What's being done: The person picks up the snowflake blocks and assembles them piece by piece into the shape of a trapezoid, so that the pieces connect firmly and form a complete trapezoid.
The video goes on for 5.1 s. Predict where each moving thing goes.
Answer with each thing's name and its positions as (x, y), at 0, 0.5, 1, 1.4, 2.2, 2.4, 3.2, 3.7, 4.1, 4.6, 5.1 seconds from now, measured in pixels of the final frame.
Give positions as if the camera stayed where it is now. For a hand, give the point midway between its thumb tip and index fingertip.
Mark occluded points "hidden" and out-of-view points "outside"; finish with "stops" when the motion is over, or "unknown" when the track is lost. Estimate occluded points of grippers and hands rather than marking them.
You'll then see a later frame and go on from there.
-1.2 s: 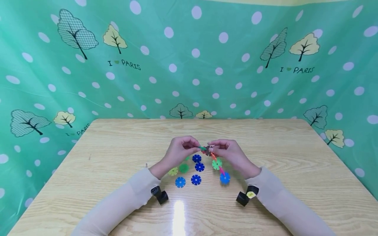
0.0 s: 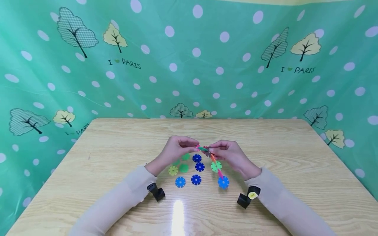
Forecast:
dark green snowflake block: hidden (171, 151) (171, 152) (169, 153) (170, 149) (177, 147) (194, 146) (198, 147) (199, 149) (199, 149) (203, 150)
left hand: (195, 147) (171, 148) (168, 152) (168, 153) (169, 147) (176, 145) (193, 144) (196, 145) (198, 147) stops

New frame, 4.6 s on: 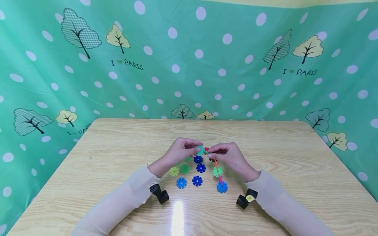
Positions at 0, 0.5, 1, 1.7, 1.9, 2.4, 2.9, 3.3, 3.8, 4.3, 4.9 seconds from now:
yellow snowflake block: (174, 171) (174, 171) (174, 171) (174, 171) (174, 171) (176, 172) (172, 173) (172, 169) (181, 156) (191, 147) (196, 147)
left hand: (199, 148) (201, 148) (200, 148) (172, 165) (170, 169) (172, 172) (172, 174) (171, 171) (179, 156) (188, 146) (192, 148)

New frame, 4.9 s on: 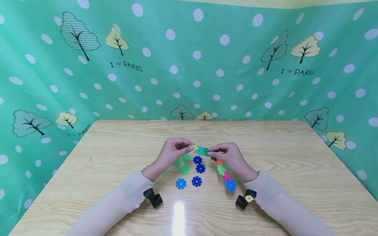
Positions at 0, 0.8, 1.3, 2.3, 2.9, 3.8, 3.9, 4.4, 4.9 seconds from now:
light green snowflake block: (177, 163) (177, 163) (177, 163) (177, 162) (173, 163) (183, 148) (184, 146) (187, 147) (189, 147)
left hand: (191, 148) (194, 147) (184, 151) (175, 162) (173, 164) (180, 145) (181, 143) (184, 143) (187, 143)

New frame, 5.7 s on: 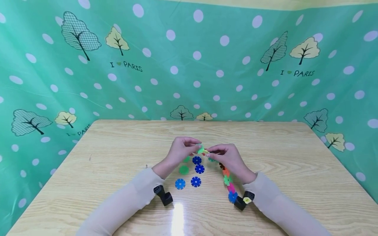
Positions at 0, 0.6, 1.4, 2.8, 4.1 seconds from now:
multicolored snowflake block chain: (228, 180) (228, 179) (226, 183) (214, 195) (202, 202)
dark green snowflake block: hidden hidden (220, 162) (216, 175) (213, 183)
dark green snowflake block: (212, 159) (214, 157) (214, 159) (214, 167) (213, 175)
yellow snowflake block: (207, 153) (208, 153) (209, 152) (212, 159) (213, 167)
light green snowflake block: (201, 150) (204, 149) (204, 148) (210, 152) (213, 158)
light blue snowflake block: (180, 184) (180, 184) (180, 184) (180, 184) (186, 174)
left hand: (199, 146) (201, 144) (199, 146) (178, 185) (186, 176)
right hand: (205, 154) (206, 152) (207, 149) (212, 155) (213, 159)

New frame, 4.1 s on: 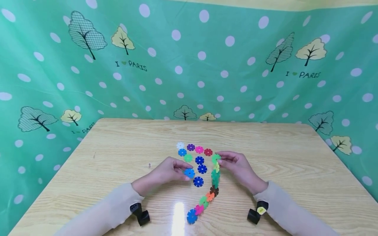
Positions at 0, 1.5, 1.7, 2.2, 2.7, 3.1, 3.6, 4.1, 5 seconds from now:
multicolored snowflake block chain: (204, 202) (178, 198) (176, 198) (175, 200) (174, 199) (175, 200) (178, 206) stops
dark green snowflake block: (216, 183) (198, 189) (197, 189) (196, 191) (196, 191) (197, 192) (199, 195) stops
dark green snowflake block: (216, 175) (202, 184) (201, 184) (200, 186) (199, 187) (200, 187) stops
yellow snowflake block: (216, 167) (208, 177) (208, 177) (208, 180) stops
light green snowflake block: (216, 159) (212, 168) (211, 169) (212, 172) stops
light blue snowflake block: (189, 174) (204, 172) (204, 174) (204, 176) stops
white snowflake block: (180, 146) (180, 146) (180, 146) (180, 146) (180, 146) (180, 146) (180, 145) (180, 145) (173, 151)
left hand: (189, 176) (202, 172) (202, 173) (203, 175) (202, 175) (194, 169) (180, 150) (178, 145) (172, 153)
right hand: (216, 159) (212, 171) (212, 172) (213, 175) stops

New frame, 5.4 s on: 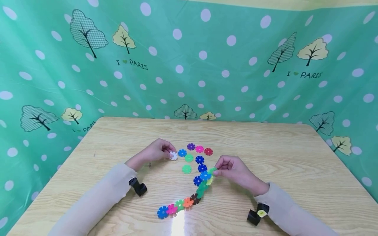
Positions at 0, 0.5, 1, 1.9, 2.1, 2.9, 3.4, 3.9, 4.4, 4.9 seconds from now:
light green snowflake block: (212, 172) (212, 171) (212, 171) (212, 169) (213, 171) (214, 173) (216, 173) (218, 172) (220, 174) (221, 174)
white snowflake block: (173, 155) (189, 173) (195, 177) (198, 174) (198, 174) (200, 177) (201, 174) (204, 175) (204, 177) (205, 178)
left hand: (171, 157) (186, 174) (191, 179) (194, 175) (194, 176) (198, 177) (200, 173) (201, 173) (180, 156) (179, 152)
right hand: (213, 173) (213, 173) (213, 174) (204, 173) (202, 174) (202, 178) (203, 176) (203, 175) (204, 177) (205, 178)

